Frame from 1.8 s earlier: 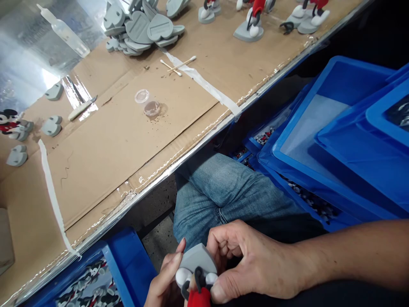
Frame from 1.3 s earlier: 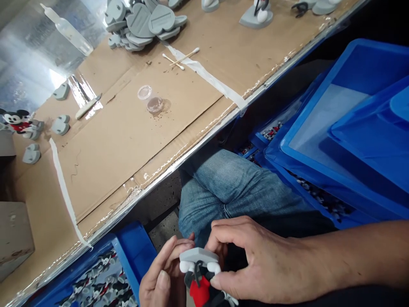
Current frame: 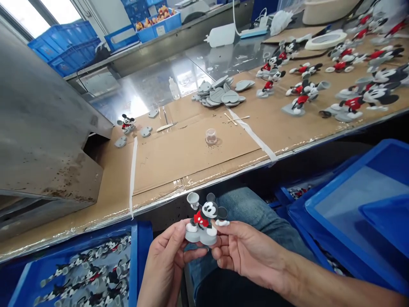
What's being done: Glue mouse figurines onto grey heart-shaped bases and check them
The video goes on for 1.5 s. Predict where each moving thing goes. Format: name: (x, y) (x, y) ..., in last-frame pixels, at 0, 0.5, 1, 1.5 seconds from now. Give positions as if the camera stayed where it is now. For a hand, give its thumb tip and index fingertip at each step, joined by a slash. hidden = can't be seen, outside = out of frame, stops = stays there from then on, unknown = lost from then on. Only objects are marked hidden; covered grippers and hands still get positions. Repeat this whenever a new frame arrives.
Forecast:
mouse figurine on grey heart base: (204, 220) (202, 224) (176, 241) (165, 258)
left hand: (187, 219)/(198, 219) (185, 221)/(197, 222) (160, 248)/(166, 238) (141, 267)/(152, 254)
right hand: (211, 222)/(205, 231) (209, 227)/(206, 234) (183, 250)/(180, 254) (170, 269)/(169, 267)

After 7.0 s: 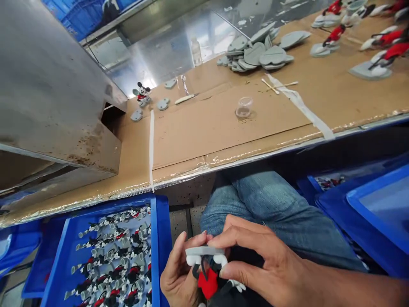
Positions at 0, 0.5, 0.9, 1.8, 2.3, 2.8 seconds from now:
mouse figurine on grey heart base: (208, 276) (212, 273) (214, 269) (209, 217) (203, 223) (204, 243)
left hand: (208, 254)/(184, 237) (212, 245)/(192, 230) (213, 243)/(191, 229) (196, 240)/(194, 225) (203, 235)/(198, 225) (206, 239)/(194, 221)
right hand: (224, 267)/(212, 258) (225, 267)/(215, 253) (224, 258)/(220, 246) (218, 218)/(216, 238) (215, 220)/(212, 239) (214, 234)/(224, 237)

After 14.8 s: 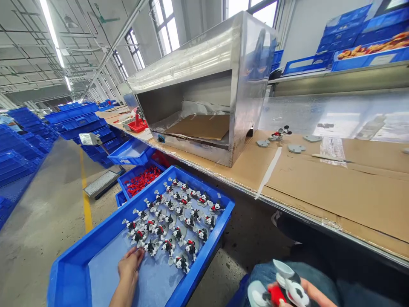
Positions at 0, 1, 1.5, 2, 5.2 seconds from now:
mouse figurine on grey heart base: hidden (214, 287) (216, 302) (144, 279) hidden
left hand: (135, 243)/(135, 245) (212, 282)/(205, 265) (206, 268)/(205, 261) (146, 286)/(145, 279) unknown

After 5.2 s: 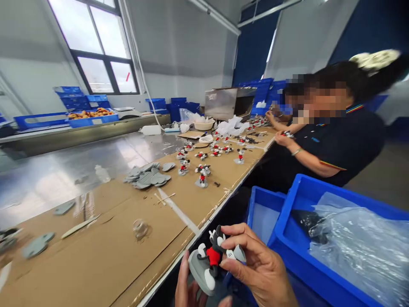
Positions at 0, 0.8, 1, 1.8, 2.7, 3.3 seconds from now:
mouse figurine on grey heart base: (213, 258) outside outside outside outside hidden
right hand: (221, 257)/(223, 249) outside outside outside outside unknown

